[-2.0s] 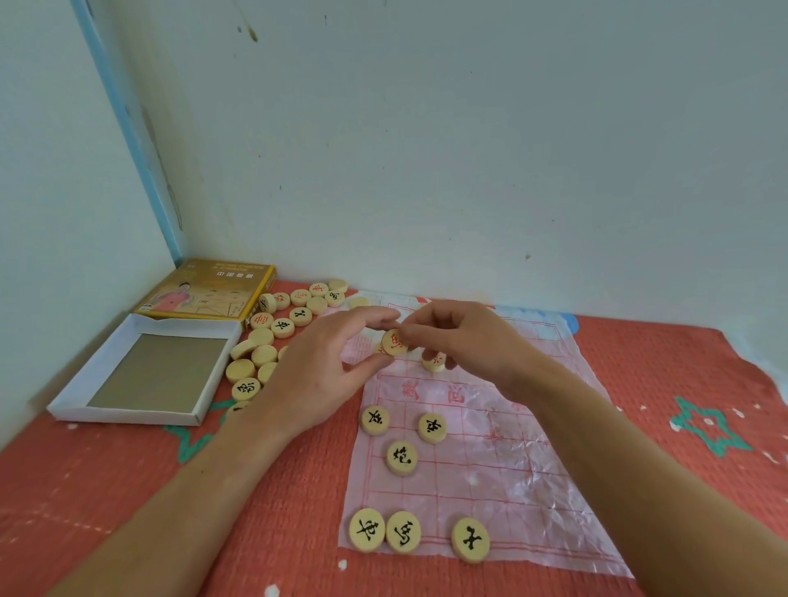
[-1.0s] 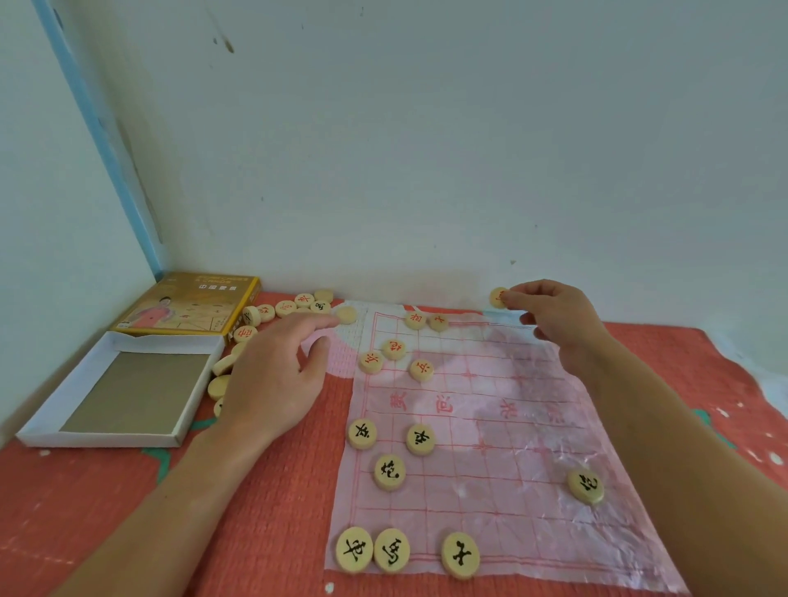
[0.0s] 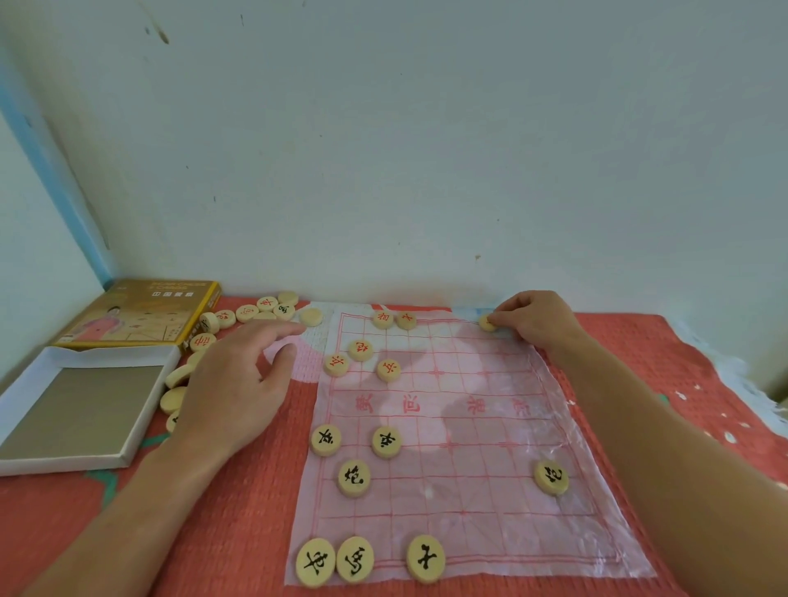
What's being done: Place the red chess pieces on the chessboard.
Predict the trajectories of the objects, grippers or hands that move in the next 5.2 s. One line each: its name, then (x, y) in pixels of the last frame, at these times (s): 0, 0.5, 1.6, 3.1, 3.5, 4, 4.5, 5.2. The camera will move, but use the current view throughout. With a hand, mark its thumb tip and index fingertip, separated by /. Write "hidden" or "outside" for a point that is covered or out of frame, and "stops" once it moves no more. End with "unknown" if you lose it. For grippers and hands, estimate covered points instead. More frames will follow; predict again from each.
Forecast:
red soldier chess piece: (310, 316) (310, 316) (304, 326) (432, 339) (437, 368) stops
black advisor chess piece: hidden hidden (251, 339) (351, 333) (359, 343) (377, 355) (395, 359) (492, 510)
left hand: (290, 345)/(304, 325) (274, 337)/(296, 318) (261, 338)/(254, 331) (352, 347)/(359, 312) (359, 356)/(366, 323) (377, 369)/(383, 329) (364, 352)/(373, 321) (319, 335)/(339, 316)
right hand: (482, 319)/(494, 319) (476, 297)/(478, 298) (297, 326)/(291, 321) (434, 342)/(434, 333) (436, 366)/(434, 361) (405, 342)/(410, 346) (398, 357)/(403, 354) (483, 506)/(475, 495)

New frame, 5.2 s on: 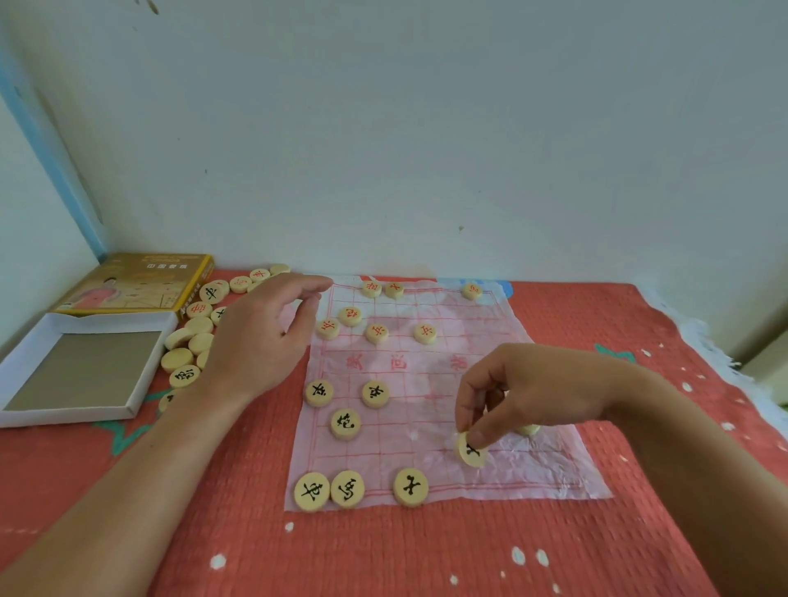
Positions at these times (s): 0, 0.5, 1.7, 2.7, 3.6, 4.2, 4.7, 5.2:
black advisor chess piece: (472, 449) (488, 481) stops
black horse chess piece: (278, 280) (278, 280) (278, 280) (277, 287) (326, 276) (388, 312) (445, 393) (544, 456)
red elephant chess piece: hidden hidden hidden (259, 295) (278, 285) (325, 298) (359, 329) (398, 354)
left hand: (312, 296)/(330, 279) (315, 299)/(333, 281) (258, 313)/(269, 288) (266, 303)/(262, 276) (273, 273)/(281, 268) (334, 315)/(340, 280) (368, 344)/(374, 307) (404, 370)/(415, 329)
right hand: (462, 440)/(455, 432) (471, 473)/(466, 466) (343, 313)/(318, 311) (280, 284)/(271, 277) (319, 281)/(324, 271) (391, 314)/(390, 305) (440, 391)/(436, 386) (532, 450)/(528, 444)

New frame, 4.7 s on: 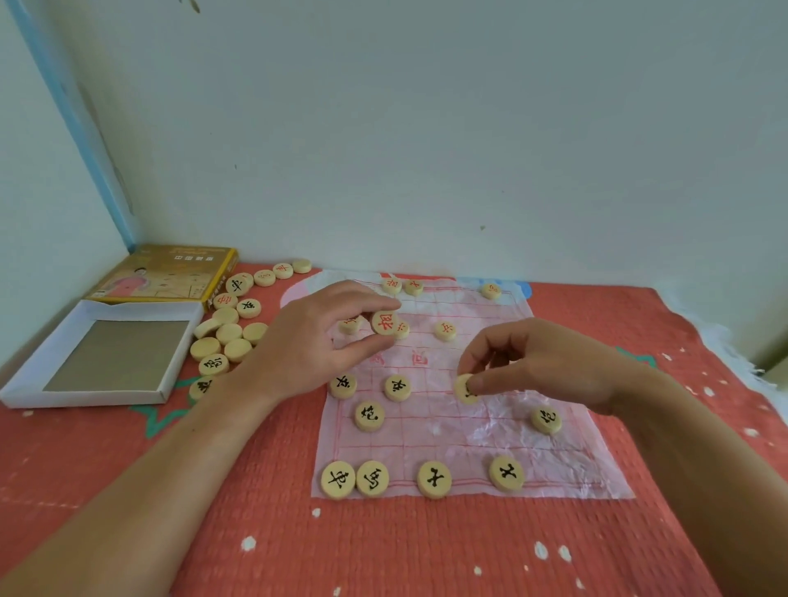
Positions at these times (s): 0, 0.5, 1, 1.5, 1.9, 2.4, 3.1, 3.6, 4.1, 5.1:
black horse chess piece: (468, 388) (567, 453) (570, 478) stops
red elephant chess piece: (385, 322) (426, 348) (426, 352) (425, 352) (421, 347) (426, 333) (470, 271) (457, 274) (457, 273) (466, 280)
left hand: (394, 337)/(400, 302) (430, 363)/(441, 324) (431, 367)/(443, 329) (432, 369)/(427, 335) (426, 361)/(429, 323) (411, 335)/(420, 300) (305, 291)/(311, 279) stops
right hand: (464, 386)/(460, 380) (556, 446)/(551, 440) (557, 475)/(552, 460) (499, 372)/(501, 376) (429, 333)/(426, 339) (429, 329)/(431, 327) (468, 270)/(466, 269) (450, 270)/(459, 268) (451, 272)/(461, 269) (464, 276)/(469, 275)

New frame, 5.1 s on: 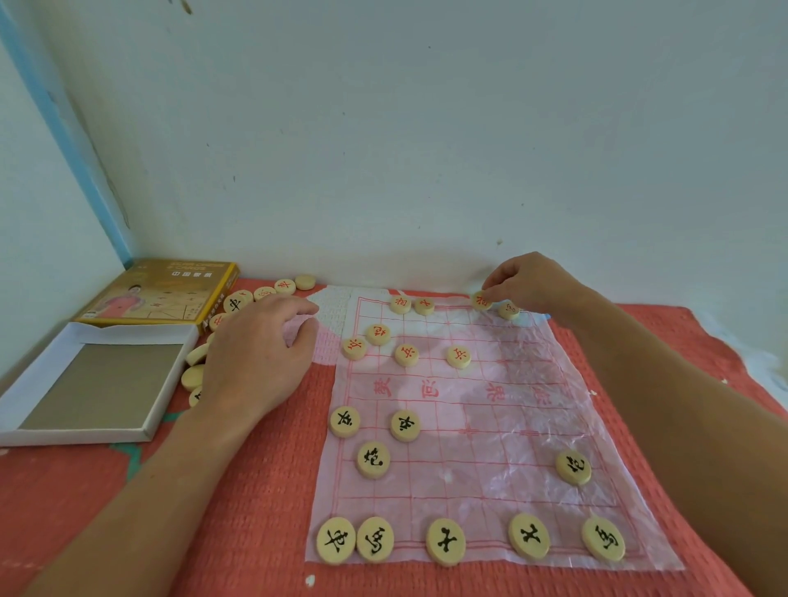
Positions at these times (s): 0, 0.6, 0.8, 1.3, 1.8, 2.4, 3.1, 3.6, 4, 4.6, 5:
red chariot chess piece: (284, 287) (284, 287) (284, 287) (284, 287) (284, 287) (284, 287) (317, 308) (401, 317) (456, 304) (548, 283) (538, 306)
red advisor chess piece: (304, 282) (304, 282) (304, 282) (304, 282) (284, 286) (287, 306) (307, 315) (321, 321) hidden hidden hidden
red horse chess piece: (264, 293) (264, 293) (264, 293) (264, 293) (264, 293) (264, 293) (264, 293) (280, 294) (365, 288) (385, 307) (390, 309)
left hand: (309, 318)/(314, 306) (309, 318)/(316, 305) (308, 317)/(315, 305) (238, 298)/(257, 275) (245, 306)/(252, 293) (248, 306)/(250, 283) (266, 300)/(272, 296) (279, 289)/(287, 280) (378, 297)/(376, 267) (388, 318)/(395, 292) (392, 320)/(396, 295)
right hand: (479, 294)/(484, 294) (487, 300)/(482, 301) (485, 300)/(482, 300) (408, 279)/(402, 286) (291, 290)/(276, 284) (279, 306)/(273, 299) (307, 318)/(305, 301) (394, 330)/(390, 305) (448, 314)/(445, 293) (546, 276)/(554, 270) (539, 312)/(540, 309)

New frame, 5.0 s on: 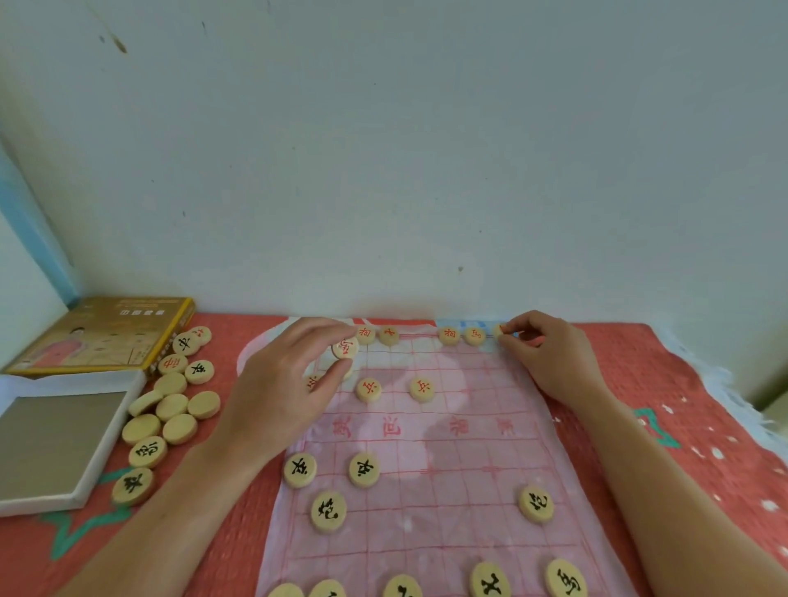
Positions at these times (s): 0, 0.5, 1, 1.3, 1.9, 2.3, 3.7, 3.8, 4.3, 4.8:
red advisor chess piece: hidden hidden hidden hidden hidden hidden (275, 360) (274, 361) (281, 340) (396, 327)
red horse chess piece: (345, 347) (350, 349) (336, 353) (335, 350) (330, 323) (344, 334) hidden hidden hidden hidden
black general chess piece: (203, 405) (203, 405) (203, 405) (203, 405) hidden hidden (197, 404) (198, 406) (230, 369) (329, 337)
left hand: (348, 358)/(353, 331) (354, 360)/(357, 331) (364, 365)/(344, 337) (357, 358)/(339, 335) (334, 325)/(339, 308) (345, 342)/(355, 320) (220, 394)/(236, 374) (222, 393)/(238, 376) (245, 372)/(246, 354) (323, 338)/(333, 319)
right hand: (503, 337)/(504, 335) (500, 335)/(496, 332) (494, 321)/(486, 317) (491, 328)/(482, 327) (509, 322)/(498, 314) (505, 325)/(496, 315) (274, 357)/(268, 348) (273, 356)/(268, 349) (277, 338)/(266, 317) (407, 325)/(384, 313)

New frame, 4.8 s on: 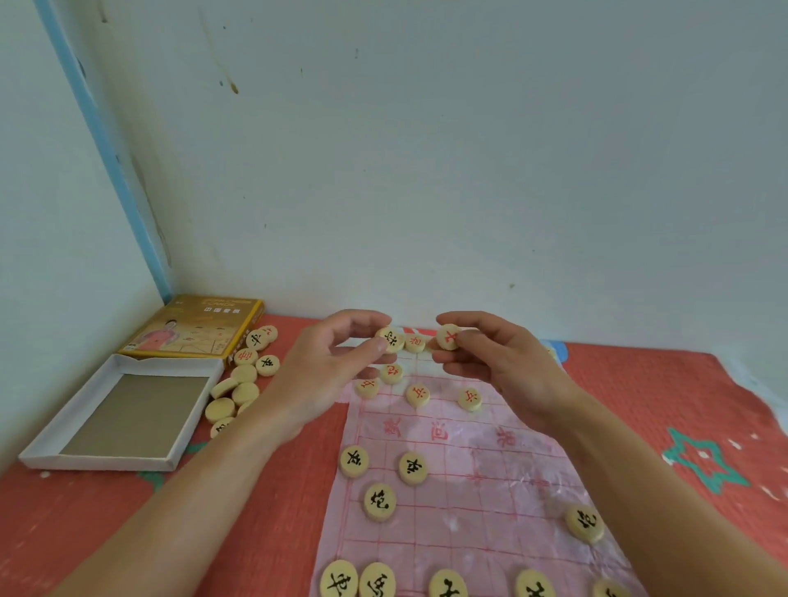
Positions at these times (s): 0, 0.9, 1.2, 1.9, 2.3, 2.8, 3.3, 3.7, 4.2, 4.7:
red advisor chess piece: (449, 336) (501, 326) (482, 333) (476, 348) stops
black general chess piece: (389, 340) (393, 350) (393, 352) (395, 354) (400, 358) (408, 358) (408, 363) (460, 433) (500, 590) outside
left hand: (382, 341)/(392, 324) (398, 364)/(401, 338) (398, 367)/(401, 338) (398, 369)/(401, 337) (404, 371)/(407, 342) (398, 368)/(407, 333) (415, 379)/(420, 338) (466, 447)/(482, 408) outside/(541, 558) outside/(545, 566)
right hand: (460, 335)/(438, 323) (497, 324)/(494, 320) (479, 332)/(486, 326) (476, 343)/(474, 344) (442, 325)/(439, 328) (418, 357)/(409, 353) (415, 377)/(417, 374) (500, 359)/(487, 346) (518, 377)/(504, 359) (513, 381)/(499, 363)

